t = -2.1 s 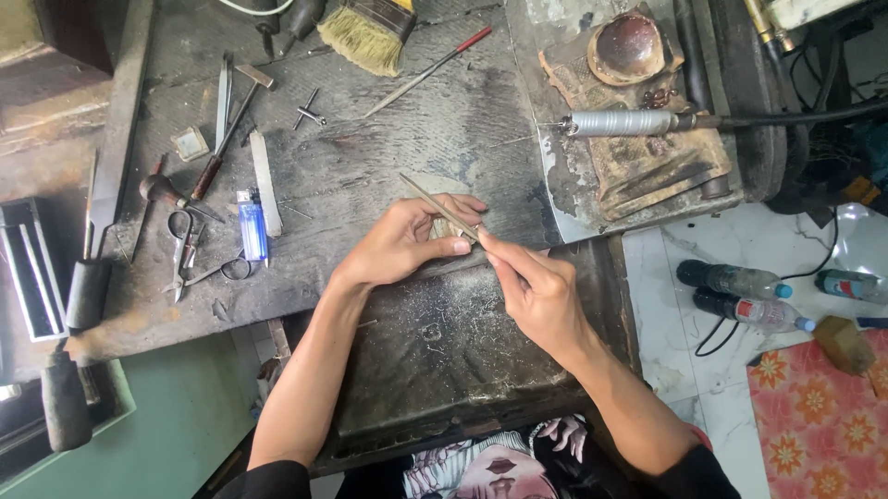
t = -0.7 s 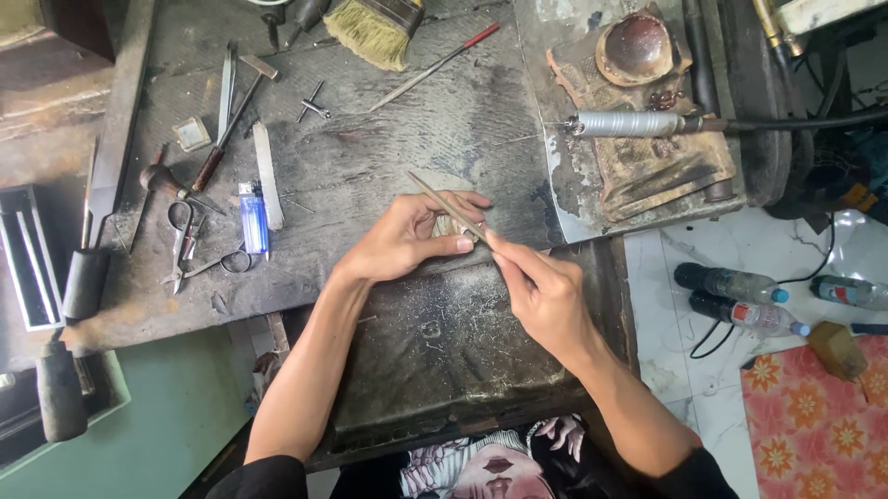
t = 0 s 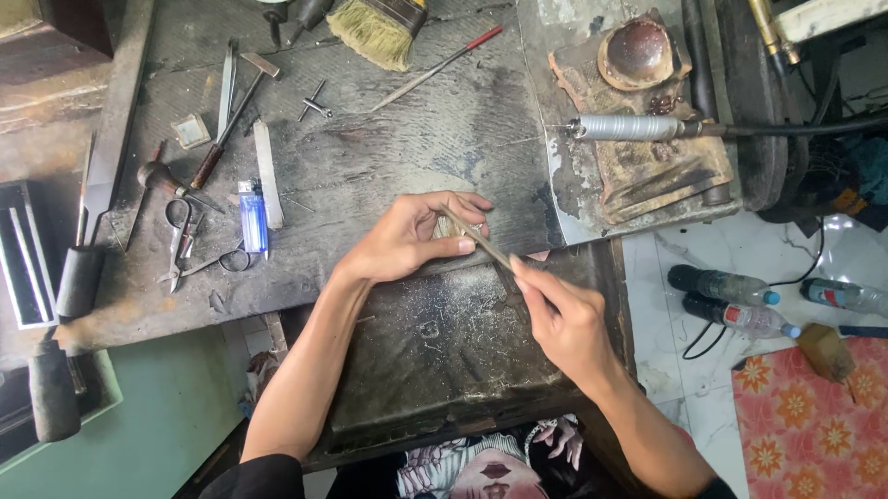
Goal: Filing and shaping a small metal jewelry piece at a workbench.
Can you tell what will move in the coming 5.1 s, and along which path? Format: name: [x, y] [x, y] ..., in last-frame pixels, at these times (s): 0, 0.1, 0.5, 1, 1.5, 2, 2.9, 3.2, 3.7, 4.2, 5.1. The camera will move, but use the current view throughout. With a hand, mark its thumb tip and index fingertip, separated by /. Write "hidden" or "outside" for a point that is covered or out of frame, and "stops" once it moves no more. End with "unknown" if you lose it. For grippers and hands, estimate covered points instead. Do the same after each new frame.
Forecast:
slender metal hand file: [488, 248] [464, 215] [475, 230] [457, 215] [461, 217] [461, 216] [454, 210] [493, 236] [476, 249] stops
left hand: [470, 251]/[483, 228] [471, 252]/[484, 227] [470, 252]/[483, 227] [469, 251]/[479, 225] [467, 251]/[480, 227] [468, 249]/[480, 229] [469, 252]/[480, 227] [486, 259]/[470, 237] [487, 246]/[467, 241] stops
right hand: [526, 281]/[508, 266] [510, 255]/[494, 241] [516, 268]/[500, 252] [505, 252]/[485, 239] [509, 256]/[491, 242] [508, 258]/[490, 242] [501, 248]/[484, 233] [515, 283]/[511, 252] [503, 296]/[493, 274] stops

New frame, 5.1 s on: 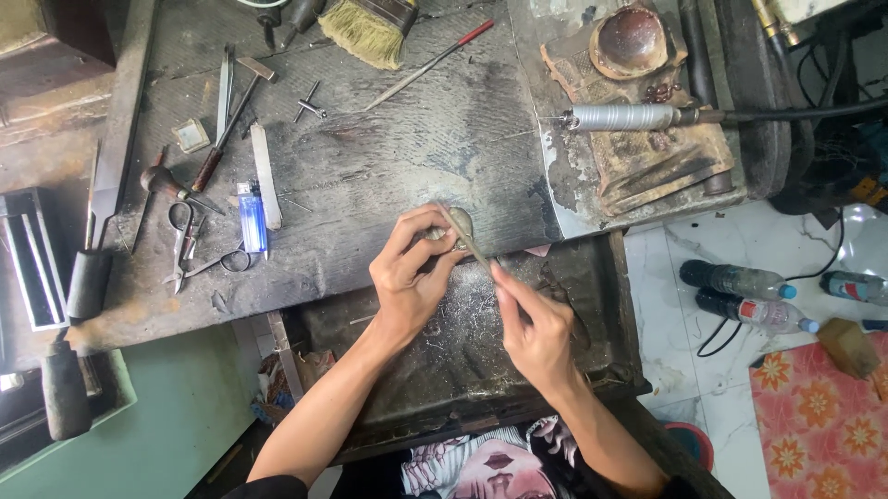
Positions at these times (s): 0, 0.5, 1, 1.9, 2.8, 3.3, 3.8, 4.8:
slender metal hand file: [475, 249] [475, 252] [477, 253] [477, 252] [475, 256] [475, 250] [465, 234] [456, 215]
right hand: [505, 289]/[492, 267] [507, 292]/[493, 272] [509, 291]/[496, 271] [510, 293]/[496, 270] [508, 295]/[496, 276] [506, 287]/[495, 265] [497, 276]/[486, 258] [485, 260]/[475, 242]

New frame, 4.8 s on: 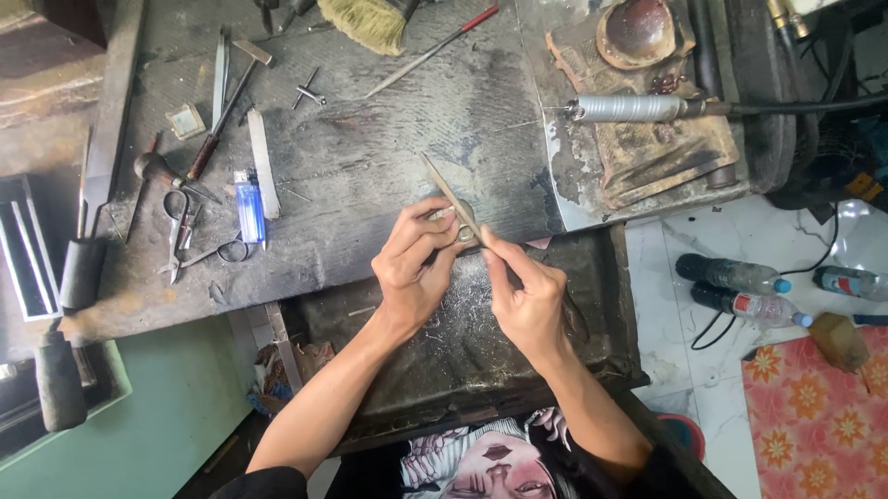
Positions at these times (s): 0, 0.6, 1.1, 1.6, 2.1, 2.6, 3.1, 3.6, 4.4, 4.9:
slender metal hand file: [459, 205] [471, 232] [472, 193] [477, 182] [487, 244] [486, 239] [486, 201] [474, 174] [478, 161] [501, 213]
right hand: [489, 252]/[479, 234] [504, 277]/[492, 256] [496, 242]/[488, 206] [496, 238]/[477, 217] [520, 287]/[506, 264] [523, 284]/[508, 266] [510, 249]/[498, 217] [485, 241]/[477, 224] [476, 236]/[471, 231] [517, 273]/[524, 227]

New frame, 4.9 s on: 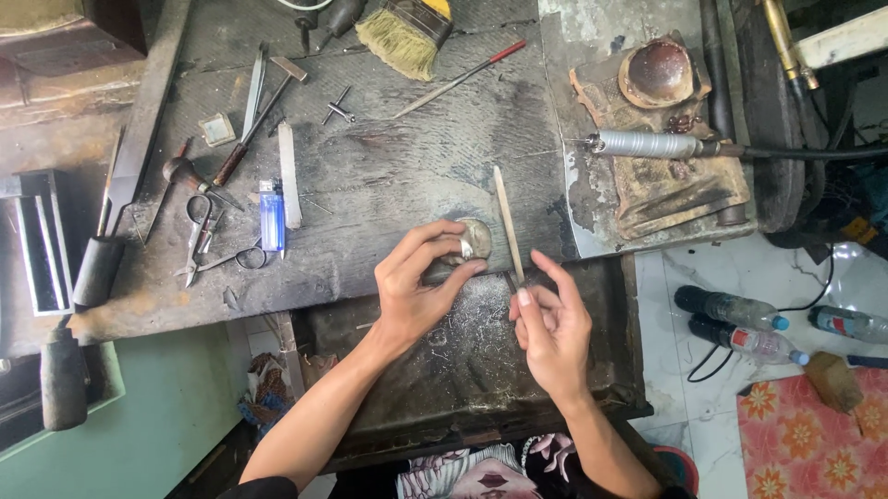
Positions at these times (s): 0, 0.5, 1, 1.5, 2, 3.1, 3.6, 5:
slender metal hand file: [511, 238] [505, 265] [491, 270] [482, 285] [468, 224] [466, 271] [464, 276] [464, 242]
left hand: [482, 258]/[463, 250] [474, 257]/[473, 247] [473, 261]/[470, 233] [454, 250]/[450, 236] [458, 251]/[453, 227] [455, 245]/[454, 231] stops
right hand: [524, 298]/[533, 254] [506, 328]/[513, 286] [495, 332]/[503, 290] [483, 348]/[488, 310] [468, 300]/[468, 264] [451, 333]/[457, 303] [447, 343]/[458, 308] [461, 317]/[463, 284]

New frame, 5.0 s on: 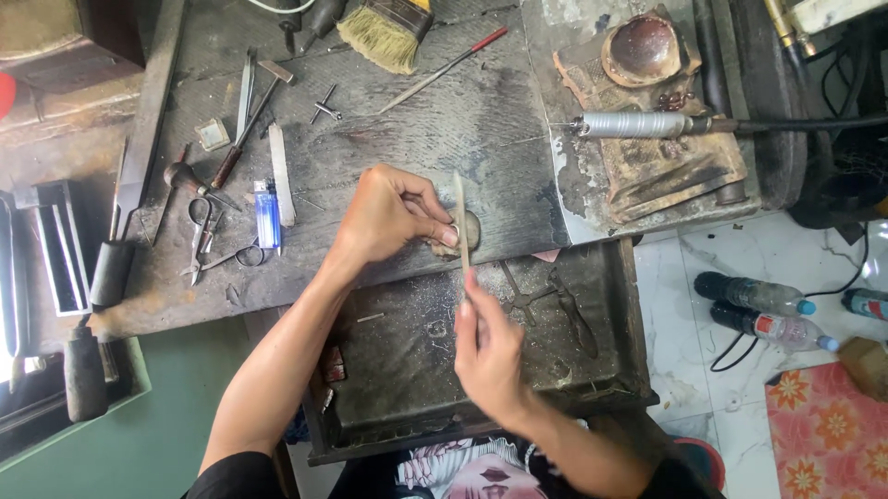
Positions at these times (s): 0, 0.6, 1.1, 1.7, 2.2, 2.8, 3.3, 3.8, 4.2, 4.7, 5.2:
slender metal hand file: [462, 236] [462, 279] [461, 279] [464, 257] [464, 254] [463, 205] [463, 211] [461, 212] [463, 254] [462, 256] [460, 264]
right hand: [461, 310]/[462, 277] [449, 345]/[456, 314] [459, 343]/[451, 315] [458, 318]/[446, 294] [452, 318]/[456, 284] [457, 285]/[461, 245] [466, 288]/[459, 257] [462, 287]/[456, 259] [456, 317]/[455, 291] [456, 323]/[461, 292] [456, 328]/[458, 304]

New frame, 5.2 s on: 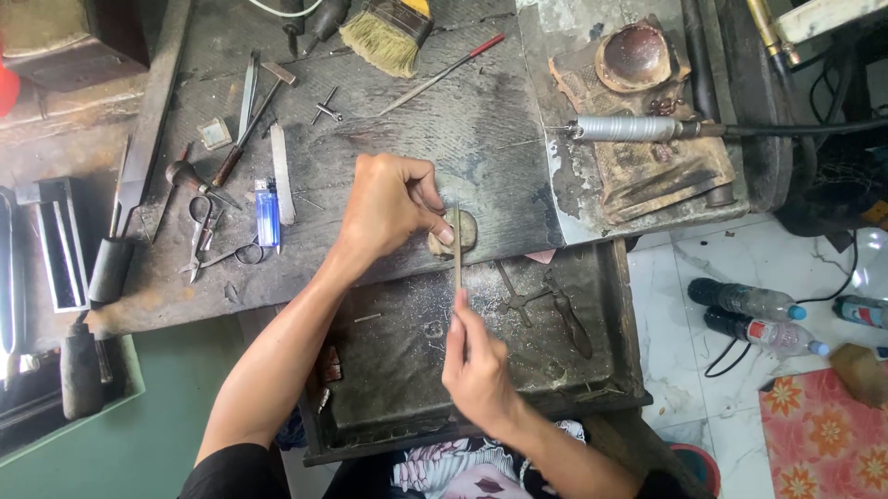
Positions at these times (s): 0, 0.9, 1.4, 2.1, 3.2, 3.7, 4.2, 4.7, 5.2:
slender metal hand file: [458, 261] [455, 283] [457, 276] [464, 224] [452, 196] stops
left hand: [444, 225]/[433, 216] [450, 244]/[430, 206] [450, 241]/[431, 205] [445, 232]/[430, 210] [446, 243]/[427, 204] [448, 243]/[429, 205] [448, 244]/[429, 203] [444, 228]/[430, 209] [445, 233]/[428, 208]
right hand: [454, 324]/[456, 300] [444, 339]/[439, 316] [443, 336]/[438, 313] [454, 296]/[454, 261] [459, 269]/[449, 245] [461, 269]/[449, 244] [459, 276]/[450, 248] stops

